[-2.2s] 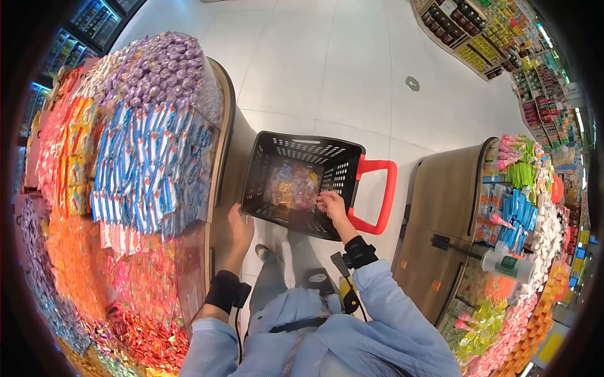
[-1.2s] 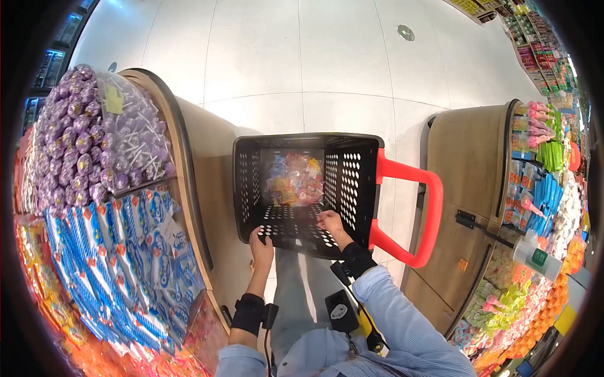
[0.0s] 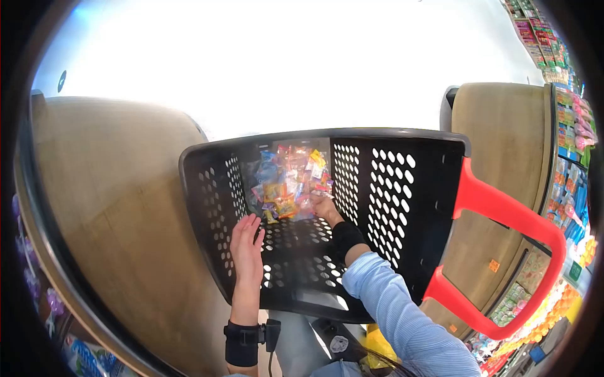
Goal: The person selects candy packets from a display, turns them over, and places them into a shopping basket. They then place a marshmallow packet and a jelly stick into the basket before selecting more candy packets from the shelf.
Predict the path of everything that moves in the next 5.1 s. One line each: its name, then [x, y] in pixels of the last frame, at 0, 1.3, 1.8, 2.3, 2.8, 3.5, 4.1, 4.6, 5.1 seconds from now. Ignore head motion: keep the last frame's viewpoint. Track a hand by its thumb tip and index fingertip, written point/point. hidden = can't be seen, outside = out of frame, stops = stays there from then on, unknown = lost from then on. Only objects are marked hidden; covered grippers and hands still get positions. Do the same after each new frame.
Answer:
pink marshmallow packet: [306, 202] [306, 218] hidden hidden hidden hidden hidden hidden hidden
left hand: [247, 226]/[247, 216] [279, 308]/[275, 285] unknown
right hand: [314, 205]/[310, 197] [305, 216]/[309, 211] unknown

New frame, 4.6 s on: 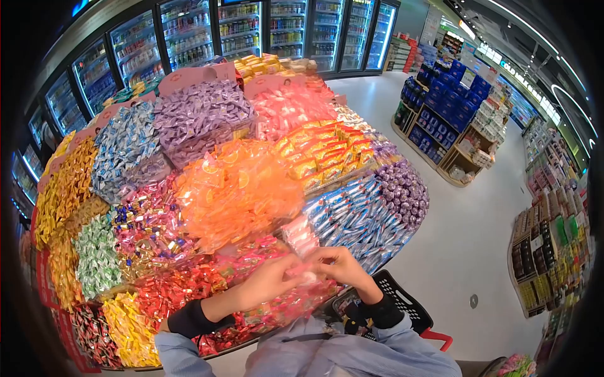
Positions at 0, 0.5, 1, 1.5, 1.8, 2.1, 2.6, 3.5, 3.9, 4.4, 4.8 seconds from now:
pink marshmallow packet: [307, 275] [291, 110] hidden hidden hidden hidden hidden hidden hidden hidden hidden
left hand: [305, 279]/[301, 266] [289, 117]/[281, 107] [270, 87]/[265, 78] [264, 90]/[262, 86] [269, 92]/[266, 91] [263, 93]/[258, 92] [261, 87]/[256, 85] [272, 268]/[273, 252] [297, 303]/[301, 288] [375, 302]/[377, 293] [380, 303]/[379, 299]
right hand: [310, 266]/[309, 266] [342, 220]/[335, 217] [348, 202]/[341, 200] [344, 202]/[338, 201] [346, 205]/[340, 203] [347, 206]/[340, 204] [346, 211]/[340, 209] [323, 280]/[321, 272] [336, 309]/[335, 300] [420, 332]/[418, 326] [432, 343]/[429, 341]

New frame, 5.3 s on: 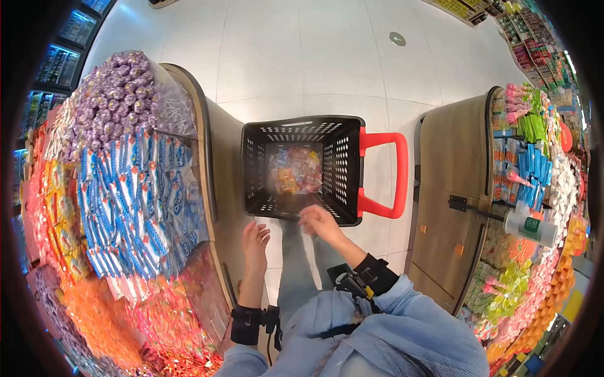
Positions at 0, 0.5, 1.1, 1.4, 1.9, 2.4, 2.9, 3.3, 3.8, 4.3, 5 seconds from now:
purple-wrapped jelly stick: hidden hidden hidden hidden hidden hidden hidden [306, 182] [290, 169] [286, 196] [341, 337]
left hand: [254, 227]/[254, 220] [252, 213]/[253, 209] [252, 207]/[253, 203] [253, 193]/[254, 191] [253, 186]/[254, 185] [254, 179]/[256, 177] [256, 178]/[258, 175] [254, 181]/[256, 179] [251, 190]/[254, 185] [271, 227]/[267, 214] [336, 348]/[328, 339]
right hand: [304, 218]/[301, 214] [296, 210]/[293, 209] [309, 178]/[309, 181] [314, 177]/[315, 177] [306, 176]/[308, 174] [303, 176]/[308, 176] [306, 183]/[307, 183] [304, 182]/[306, 181] [294, 162]/[293, 162] [295, 176]/[292, 170] [359, 330]/[348, 317]

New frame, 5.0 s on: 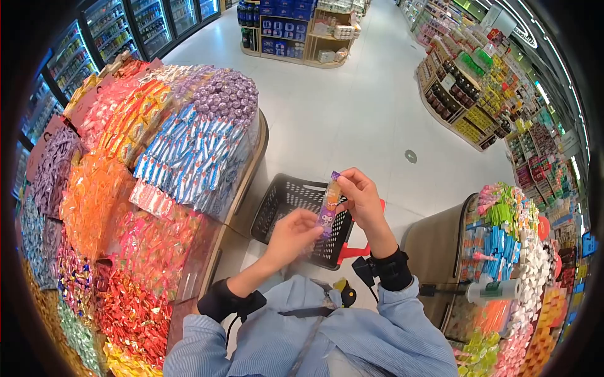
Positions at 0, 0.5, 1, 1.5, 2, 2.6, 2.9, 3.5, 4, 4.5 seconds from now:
purple-wrapped jelly stick: [329, 205] [322, 207] [315, 242] [396, 259] [466, 248] [443, 154] [420, 114] [371, 65] [324, 43] [270, 29]
left hand: [320, 230]/[318, 220] [314, 234]/[312, 225] [310, 257]/[309, 248] [390, 272]/[390, 264] [465, 256]/[462, 253] [439, 159]/[437, 159] [414, 120]/[413, 120] [366, 69]/[366, 70] [321, 44]/[317, 44] [265, 31]/[264, 32]
right hand: [342, 177]/[337, 180] [332, 182]/[327, 184] [321, 231]/[320, 220] [406, 251]/[403, 239] [475, 237]/[469, 232] [451, 150]/[446, 149] [426, 110]/[423, 111] [376, 60]/[374, 60] [328, 40]/[325, 40] [273, 24]/[271, 28]

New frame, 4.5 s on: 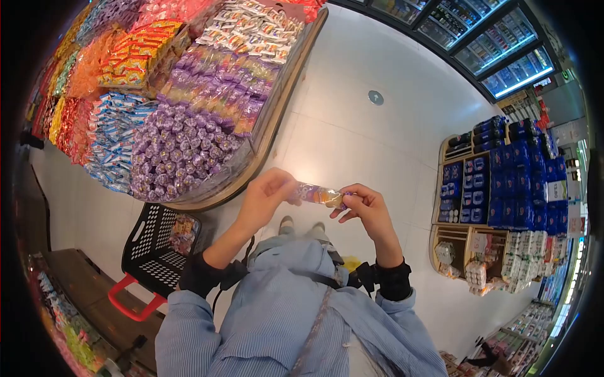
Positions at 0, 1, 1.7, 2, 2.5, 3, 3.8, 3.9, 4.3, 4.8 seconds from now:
purple-wrapped jelly stick: [318, 195] [310, 77] [261, 65] [261, 63] [222, 50] [225, 57] hidden hidden hidden hidden
left hand: [292, 185]/[294, 183] [309, 81]/[304, 80] [261, 76]/[252, 65] [259, 71]/[251, 63] [229, 56]/[224, 50] [232, 65]/[229, 60] [226, 66]/[225, 59] [227, 66]/[226, 58] [229, 68]/[221, 55] [220, 63]/[218, 59]
right hand: [346, 197]/[338, 195] [318, 72]/[313, 72] [266, 62]/[266, 62] [265, 60]/[263, 61] [268, 34]/[262, 38] [265, 37]/[260, 39] [248, 65]/[235, 58] [249, 66]/[235, 58] stops

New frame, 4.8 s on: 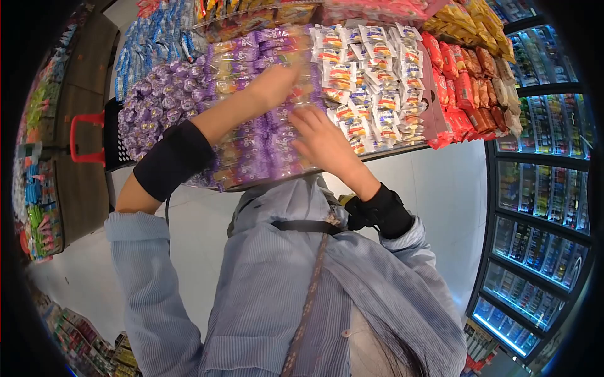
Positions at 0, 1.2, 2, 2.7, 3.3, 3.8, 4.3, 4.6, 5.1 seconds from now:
left hand: [288, 88]/[293, 80] [284, 65]/[284, 51] [292, 78]/[304, 69] [289, 68]/[288, 61] [289, 64]/[294, 56] [283, 66]/[285, 62] [273, 160]/[281, 150] [270, 161]/[277, 149] [281, 161]/[289, 149]

